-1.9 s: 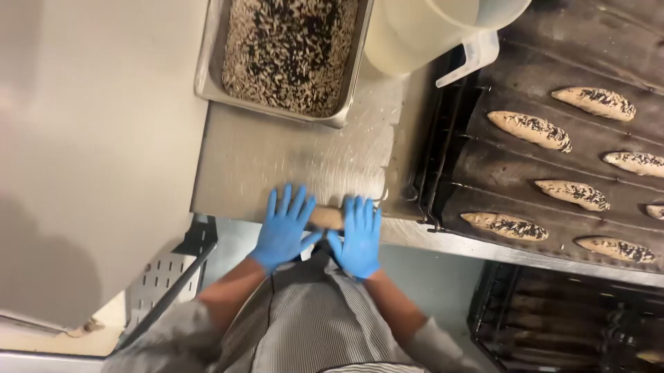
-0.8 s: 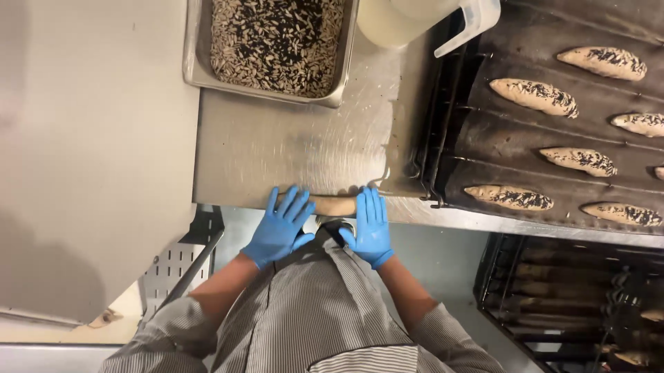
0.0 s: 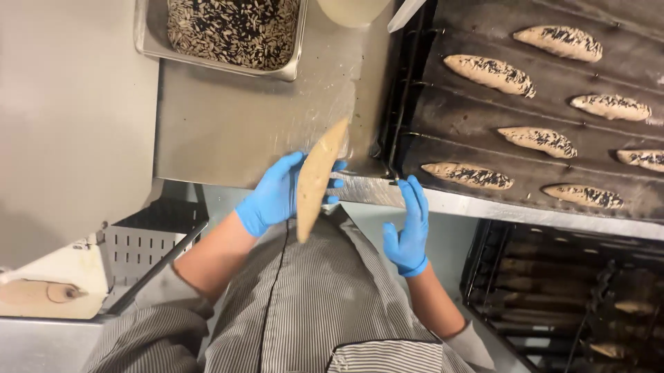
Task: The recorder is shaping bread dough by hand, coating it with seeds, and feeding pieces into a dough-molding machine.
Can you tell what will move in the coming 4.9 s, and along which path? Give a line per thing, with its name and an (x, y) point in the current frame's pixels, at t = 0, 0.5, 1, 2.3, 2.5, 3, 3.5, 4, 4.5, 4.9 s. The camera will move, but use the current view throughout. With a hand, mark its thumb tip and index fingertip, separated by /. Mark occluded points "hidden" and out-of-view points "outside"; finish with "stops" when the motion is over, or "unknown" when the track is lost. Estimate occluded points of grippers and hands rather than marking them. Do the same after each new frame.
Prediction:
tapered dough roll: (317, 178) (250, 0) outside outside outside outside outside hidden hidden hidden
tapered dough roll: hidden hidden hidden hidden hidden hidden hidden (33, 298) (38, 265) (111, 292)
left hand: (310, 156)/(338, 156) outside outside (658, 87)/outside (659, 75)/outside (655, 80)/outside (389, 231)/(387, 217) (107, 247)/(106, 242) (67, 252)/(43, 270) (121, 277)/(153, 245)
right hand: (387, 219)/(404, 183) (422, 193)/(439, 159) (418, 184)/(446, 157) outside outside (657, 89)/outside (492, 127)/(483, 111) (318, 200)/(305, 190) (249, 227)/(233, 212) (181, 249)/(170, 224)

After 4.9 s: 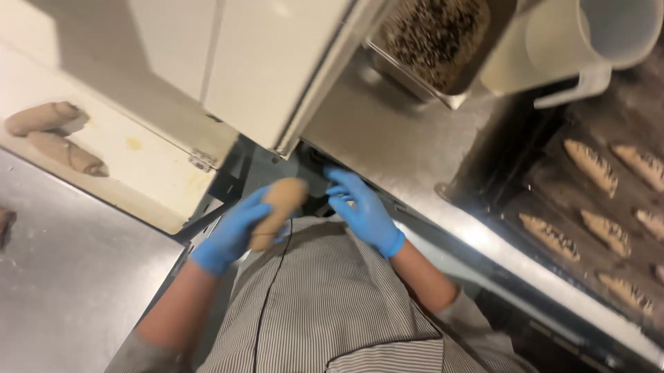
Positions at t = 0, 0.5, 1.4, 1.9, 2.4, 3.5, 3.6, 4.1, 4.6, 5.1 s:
tapered dough roll: (276, 211) (424, 153) (414, 155) (406, 172) (400, 175) (445, 144) (425, 150) (461, 126) (451, 38) (475, 59)
left hand: (268, 205)/(285, 192) (395, 165)/(405, 144) (402, 153)/(392, 122) (387, 190)/(394, 161) (377, 196)/(382, 169) (416, 165)/(423, 138) (413, 170)/(422, 147) (441, 109)/(459, 122) (437, 50)/(444, 25) (471, 31)/(472, 53)
right hand: (332, 201)/(329, 179) (428, 169)/(428, 158) (409, 152)/(443, 141) (390, 187)/(416, 166) (390, 201)/(422, 180) (464, 140)/(478, 120) (470, 164)/(482, 143) (515, 221)/(532, 200) (515, 235)/(530, 220) (536, 241)/(556, 230)

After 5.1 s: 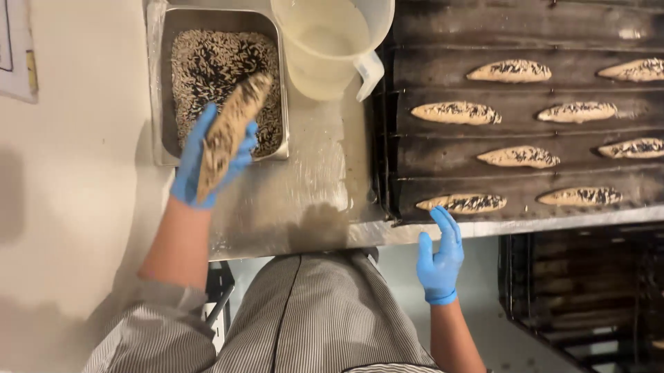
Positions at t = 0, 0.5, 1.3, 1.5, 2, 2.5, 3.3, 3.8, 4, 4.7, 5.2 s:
tapered dough roll: (230, 133) (492, 96) (433, 11) stops
tapered dough roll: hidden hidden hidden outside outside outside (304, 228) (300, 177) (307, 177) (307, 167) (305, 204)
tapered dough roll: hidden hidden hidden outside outside (33, 363) (142, 263) (221, 192) stops
left hand: (211, 106)/(245, 108) (476, 61)/(486, 86) (419, 114)/(413, 115) (341, 254)/(342, 254) (64, 351)/(17, 371) outside/(2, 354) (256, 242)/(253, 229) (288, 182)/(276, 164) (294, 174)/(286, 162) (300, 158)/(301, 149) (307, 211)/(292, 185)
right hand: (425, 232)/(435, 211) (491, 113)/(498, 71) (425, 39)/outside (433, 57)/(442, 26) (227, 322)/(206, 326) (225, 335)/(213, 326) (296, 223)/(285, 206) (316, 180)/(322, 161) (324, 180)/(333, 168) (316, 156)/(320, 141) (303, 206)/(326, 179)

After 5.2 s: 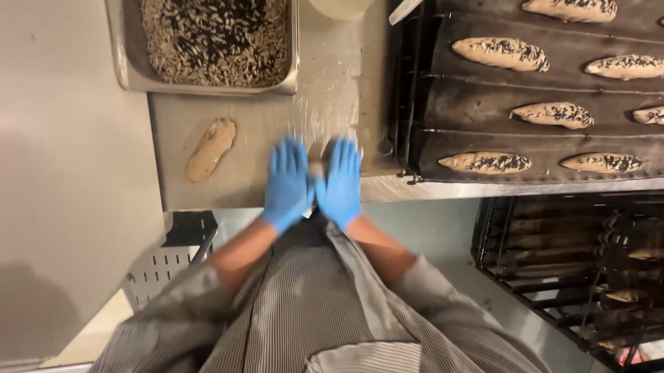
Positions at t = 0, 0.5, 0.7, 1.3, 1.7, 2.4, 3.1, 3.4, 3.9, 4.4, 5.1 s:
tapered dough roll: (315, 170) (321, 188) (317, 152) (316, 158) (328, 157) (313, 166) (323, 136) outside outside (281, 123) outside
left hand: (314, 176)/(298, 145) (312, 207)/(297, 170) (318, 145)/(284, 107) (322, 169)/(311, 129) (336, 166)/(337, 157) (284, 154)/(339, 150) (286, 89)/(337, 85) outside outside (279, 66)/(320, 94) outside
right hand: (311, 171)/(340, 140) (322, 206)/(346, 170) (333, 137)/(368, 108) (336, 147)/(353, 120) outside (424, 114)/(389, 66) (351, 208)/(324, 121) (359, 216)/(349, 136) (439, 168)/(453, 121) (429, 161)/(449, 111) outside

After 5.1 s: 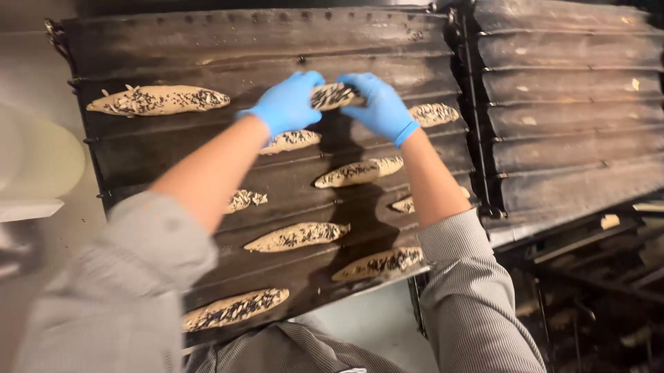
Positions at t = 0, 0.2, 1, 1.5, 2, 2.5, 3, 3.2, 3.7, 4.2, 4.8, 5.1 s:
tapered dough roll: (332, 96) (345, 79) (341, 70) stops
tapered dough roll: outside outside outside outside (20, 339) (56, 369) outside (35, 341) (41, 363) outside (60, 329) outside
left hand: (317, 115)/(321, 88) (325, 89)/(329, 73) outside outside (7, 350)/outside outside/(46, 351) outside/(29, 364) (30, 322)/outside outside outside (64, 338)/(69, 311) outside
right hand: (345, 111)/(341, 82) (358, 91)/(354, 64) (277, 204)/(270, 181) (42, 370)/(56, 330) (42, 311)/(37, 298) outside/(63, 342) outside/(56, 354) (36, 316)/(72, 276) outside/(74, 326) outside/(71, 350) outside outside

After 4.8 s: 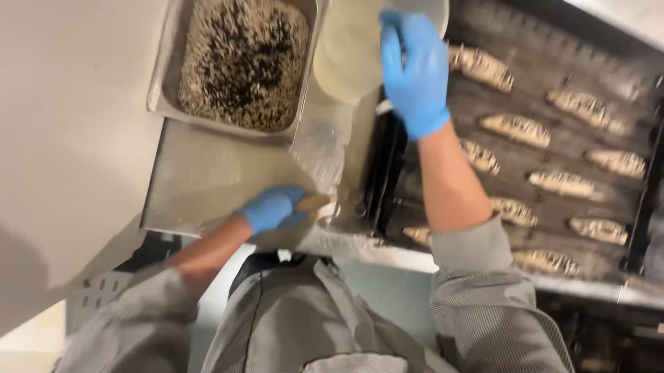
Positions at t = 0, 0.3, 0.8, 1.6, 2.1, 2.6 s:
tapered dough roll: (301, 204) (280, 221) (271, 241) (285, 200) (252, 36) (251, 60)
left hand: (303, 212)/(307, 195) (263, 205)/(292, 206) (266, 211)/(296, 178) (282, 162)/(315, 167) (262, 42)/(249, 31) (241, 36)/(260, 63)
right hand: (386, 37)/(384, 26) (360, 34)/(363, 17) (384, 19)/(388, 20) (313, 227)/(287, 175) (325, 232)/(341, 176) (402, 229)/(414, 201)

